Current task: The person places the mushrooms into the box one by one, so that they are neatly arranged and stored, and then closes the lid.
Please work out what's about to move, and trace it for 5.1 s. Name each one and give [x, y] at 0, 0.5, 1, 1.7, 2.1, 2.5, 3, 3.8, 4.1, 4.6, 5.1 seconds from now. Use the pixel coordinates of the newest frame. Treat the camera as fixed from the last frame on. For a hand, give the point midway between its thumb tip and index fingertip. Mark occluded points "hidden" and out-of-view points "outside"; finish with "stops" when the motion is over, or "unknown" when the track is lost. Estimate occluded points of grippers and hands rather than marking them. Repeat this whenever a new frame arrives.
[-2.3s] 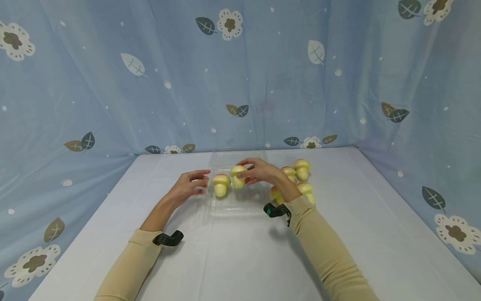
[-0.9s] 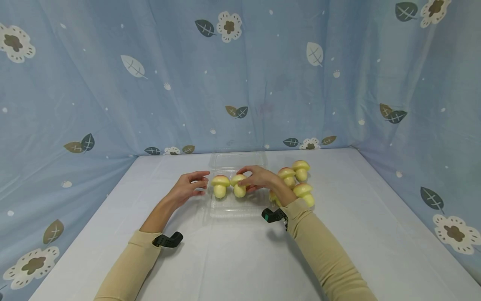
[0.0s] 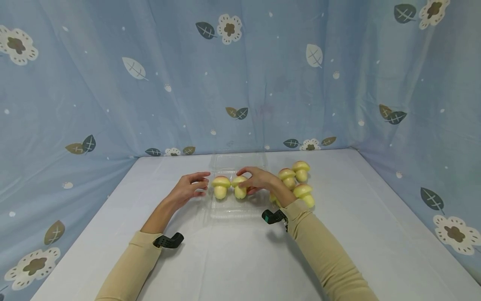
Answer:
right hand: [236, 181] [238, 180] [241, 177] [249, 172] [256, 170] [264, 168] [276, 167] [289, 160] [293, 157] [299, 160] [303, 160]

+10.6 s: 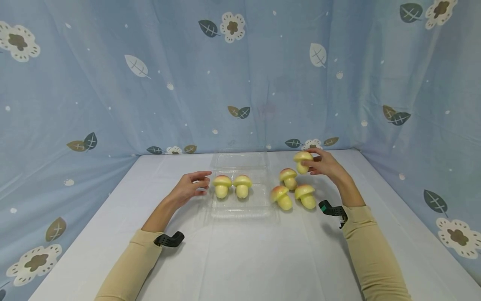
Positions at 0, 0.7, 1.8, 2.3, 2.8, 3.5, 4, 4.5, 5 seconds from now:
yellow toy mushroom: [303, 162] [297, 161] [283, 165] [277, 167] [273, 169] [266, 171] [262, 173] [260, 174] [259, 175]
right hand: [303, 155] [297, 155] [281, 160] [275, 162] [270, 164] [263, 167] [259, 169] [257, 169] [255, 170]

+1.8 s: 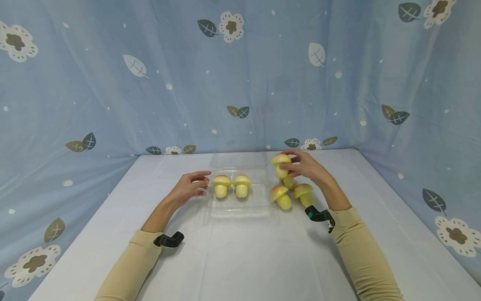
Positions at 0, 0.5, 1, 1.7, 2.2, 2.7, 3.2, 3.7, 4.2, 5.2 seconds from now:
yellow toy mushroom: [282, 165] [276, 167] [272, 169] [265, 171] [262, 173] [260, 173] [258, 175] [256, 177] [255, 179] [256, 184]
right hand: [280, 160] [275, 162] [269, 164] [263, 167] [259, 168] [256, 169] [255, 170] [252, 172] [251, 174] [256, 177]

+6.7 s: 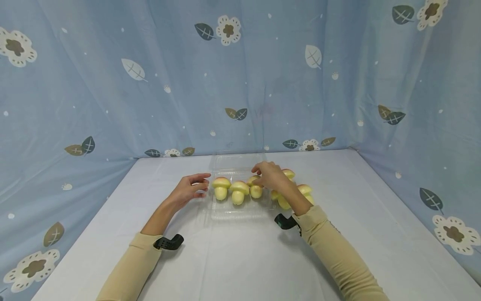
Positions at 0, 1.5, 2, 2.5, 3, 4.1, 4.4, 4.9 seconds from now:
right hand: [251, 178] [284, 164] [287, 166] [288, 169] [284, 171] [283, 172] [284, 172] [285, 168]

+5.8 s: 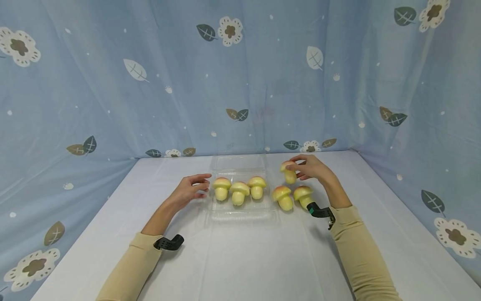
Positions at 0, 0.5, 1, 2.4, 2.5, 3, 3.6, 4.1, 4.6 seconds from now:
yellow toy mushroom: [289, 171] [287, 170] [284, 170] [263, 175] [261, 175] [254, 175] [243, 178] [233, 182] [224, 187]
right hand: [288, 163] [286, 162] [282, 161] [259, 167] [258, 167] [250, 167] [240, 169] [229, 174] [220, 180]

